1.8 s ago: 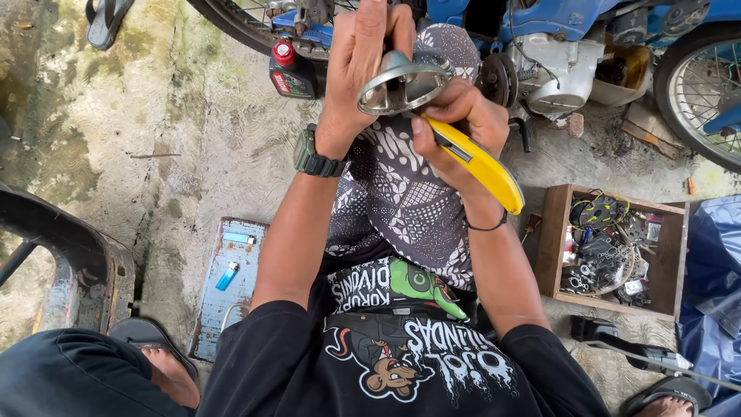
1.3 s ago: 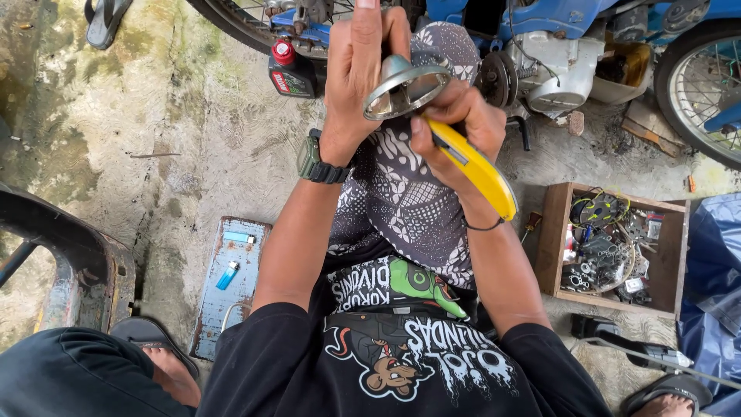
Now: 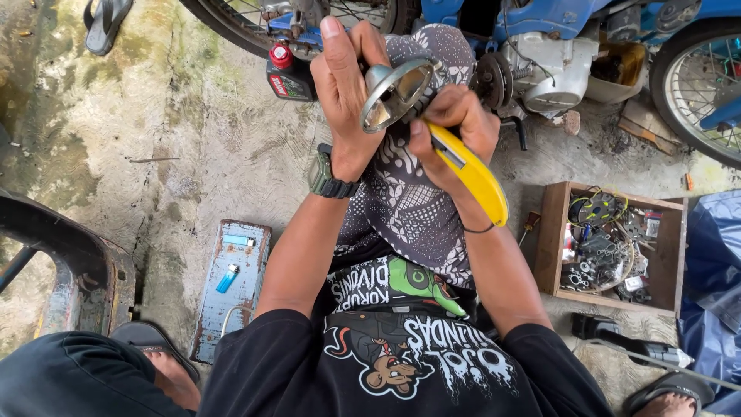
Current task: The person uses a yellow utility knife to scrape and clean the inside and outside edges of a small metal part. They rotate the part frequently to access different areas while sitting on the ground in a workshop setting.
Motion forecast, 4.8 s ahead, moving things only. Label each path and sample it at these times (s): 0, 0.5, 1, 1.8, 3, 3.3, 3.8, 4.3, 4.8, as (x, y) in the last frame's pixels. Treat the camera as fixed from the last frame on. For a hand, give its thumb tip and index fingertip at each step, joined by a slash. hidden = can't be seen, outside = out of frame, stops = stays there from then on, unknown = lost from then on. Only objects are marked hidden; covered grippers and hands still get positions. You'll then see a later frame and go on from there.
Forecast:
metal pipe part with flared end: (397, 94) (393, 92) (386, 82) (379, 74) (374, 98) stops
yellow utility knife: (468, 170) (467, 169) (461, 174) (454, 178) (455, 187) (452, 189) stops
left hand: (335, 37)/(381, 82) (333, 38)/(375, 81) (327, 23)/(368, 67) (322, 23)/(346, 67) (298, 70)/(337, 99) (298, 72)/(343, 100) (299, 69)/(336, 99) stops
right hand: (416, 119)/(437, 129) (416, 117)/(437, 127) (410, 126)/(430, 131) (408, 125)/(427, 136) (415, 127)/(433, 140) (410, 130)/(429, 143) stops

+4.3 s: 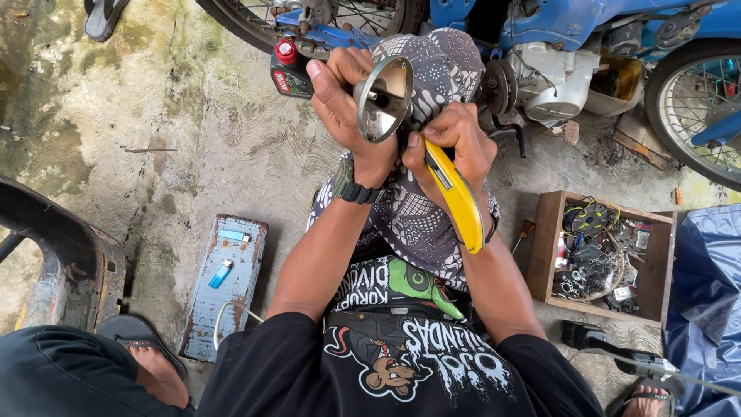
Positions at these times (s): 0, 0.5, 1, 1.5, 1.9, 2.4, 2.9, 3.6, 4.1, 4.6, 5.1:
metal pipe part with flared end: (384, 100) (386, 102) (388, 104) (387, 103) (385, 104) (388, 106) (387, 107) (383, 104) (378, 115) (402, 135) (413, 98)
yellow utility knife: (455, 195) (454, 193) (452, 197) (449, 197) (449, 195) (451, 196) (448, 196) (449, 196) (490, 201) (476, 206) (483, 200)
left hand: (317, 65)/(355, 98) (320, 68)/(350, 97) (319, 72)/(360, 100) (318, 73)/(358, 99) (317, 70)/(357, 99) (322, 69)/(359, 102) (322, 70)/(352, 100) (318, 69)/(356, 97) (318, 64)/(358, 107) (359, 59)/(407, 109) (316, 79)/(387, 60)
right hand: (417, 132)/(434, 146) (419, 129)/(436, 145) (417, 131)/(432, 150) (413, 134)/(431, 148) (414, 130)/(432, 146) (416, 129)/(431, 146) (411, 133)/(429, 148) (412, 133)/(431, 147) (460, 145)/(473, 143) (438, 172)/(444, 128) (449, 158)/(453, 126)

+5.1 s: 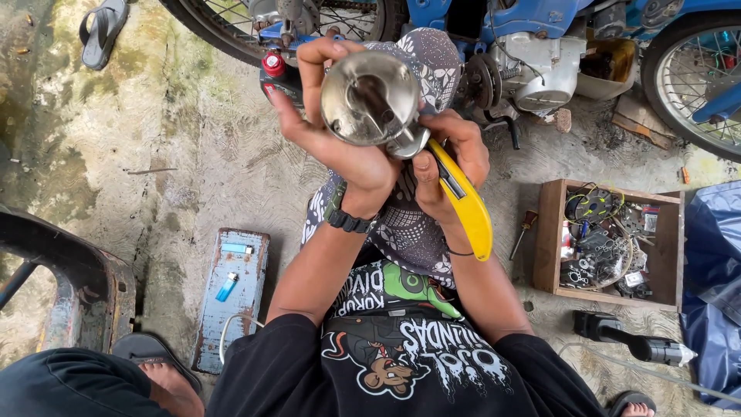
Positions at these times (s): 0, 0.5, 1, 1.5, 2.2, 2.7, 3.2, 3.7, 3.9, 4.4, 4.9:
metal pipe part with flared end: (374, 103) (353, 81) (344, 69) (344, 86) (351, 82) (376, 103) (363, 106) (379, 111) (379, 132) (381, 161) (378, 181)
yellow utility knife: (461, 197) (480, 196) (470, 194) (458, 183) (468, 190) (461, 186) (415, 190) (475, 134) (458, 156) (471, 201) (454, 217)
left hand: (276, 93)/(344, 68) (345, 52)/(377, 50) (356, 42)/(356, 77) (356, 61)/(364, 52) (355, 68)/(317, 35) (332, 71)/(347, 39) (319, 117)/(334, 60) (419, 179)/(406, 108) (391, 167)/(391, 136) (413, 176)/(383, 148) (405, 159)/(394, 177)
right hand: (421, 158)/(427, 125) (442, 141)/(458, 136) (433, 148)/(443, 145) (416, 148)/(437, 140) (436, 158)/(449, 146) (412, 159)/(416, 140) (359, 174)/(346, 142) (445, 73)/(427, 60) (420, 108)/(412, 84) (434, 164)/(443, 155) (400, 184)/(416, 182)

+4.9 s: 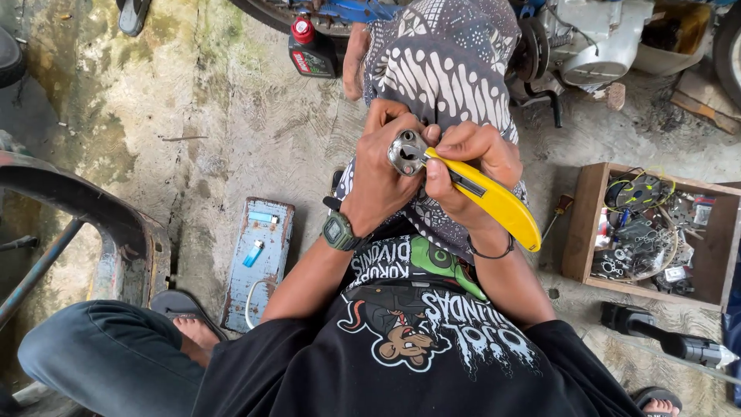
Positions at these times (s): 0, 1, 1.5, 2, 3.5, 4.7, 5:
left hand: (438, 130)/(425, 149) (441, 141)/(426, 152) (440, 149)/(423, 150) (440, 131)/(427, 149) (439, 143)/(420, 149) (438, 149)/(418, 152) (439, 150)/(421, 151)
right hand: (430, 157)/(447, 156) (418, 165)/(436, 162) (422, 157)/(440, 158) (419, 160)/(437, 163) (427, 143)/(442, 145) stops

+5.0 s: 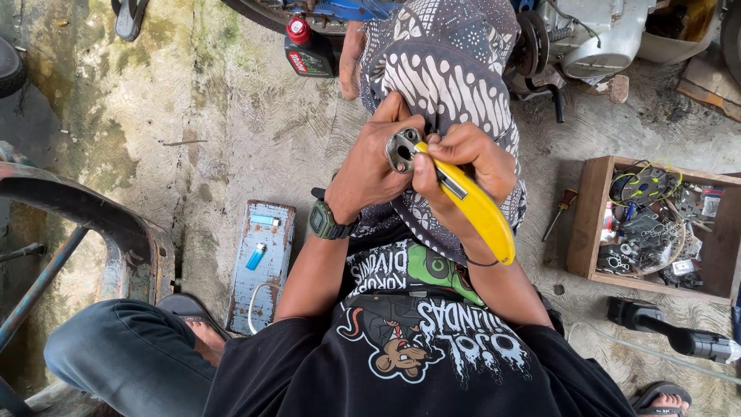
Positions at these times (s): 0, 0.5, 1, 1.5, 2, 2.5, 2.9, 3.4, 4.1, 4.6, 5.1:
yellow utility knife: (469, 200) (471, 201) (475, 201) (477, 198) (474, 197) (474, 178) (464, 179) (461, 182) (462, 176) (465, 171) (466, 168)
left hand: (432, 154)/(415, 155) (431, 153)/(413, 155) (436, 148)/(415, 153) (436, 148)/(415, 155) (433, 146)/(413, 153) (429, 161)/(414, 155) (420, 169)/(410, 164) (423, 163)/(411, 169) stops
right hand: (419, 147)/(435, 154) (420, 150)/(433, 154) (425, 148)/(436, 152) (428, 147)/(439, 153) (423, 151)/(435, 152) (408, 150)/(425, 146) (404, 162)/(417, 142) (409, 168)/(426, 154) (409, 161)/(424, 150) stops

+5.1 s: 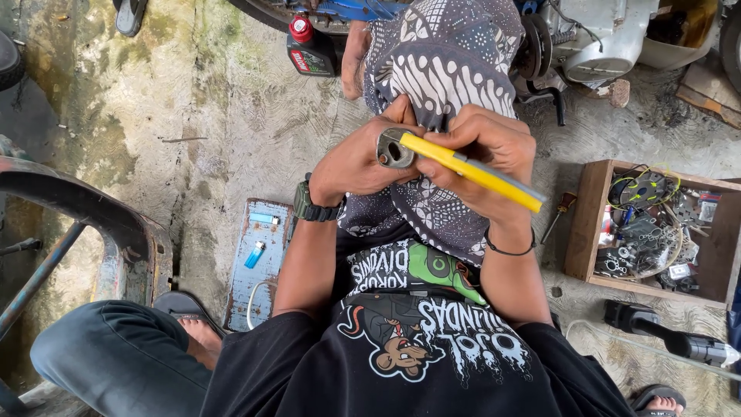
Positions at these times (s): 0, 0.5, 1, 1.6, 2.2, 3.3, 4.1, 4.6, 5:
metal pipe part with flared end: (395, 148) (394, 149) (395, 149) (395, 150) (393, 148) (387, 142) (384, 141) (370, 136) (380, 145)
yellow utility knife: (471, 169) (472, 166) (473, 165) (472, 170) (464, 179) (469, 146) (466, 147) (503, 139) (483, 116)
left hand: (428, 165)/(414, 173) (426, 168)/(405, 178) (425, 170)/(403, 179) (425, 170)/(405, 176) (426, 168)/(403, 178) (420, 161)/(393, 183) (418, 162)/(395, 183) (404, 156)/(380, 184) (417, 171)/(384, 198)
right hand: (416, 159)/(434, 150) (415, 154)/(433, 147) (414, 157)/(430, 150) (411, 164)/(430, 156) (410, 168)/(425, 159) (404, 127)/(425, 123) (404, 127)/(424, 126) (457, 113)/(445, 99) (414, 104)/(408, 83)

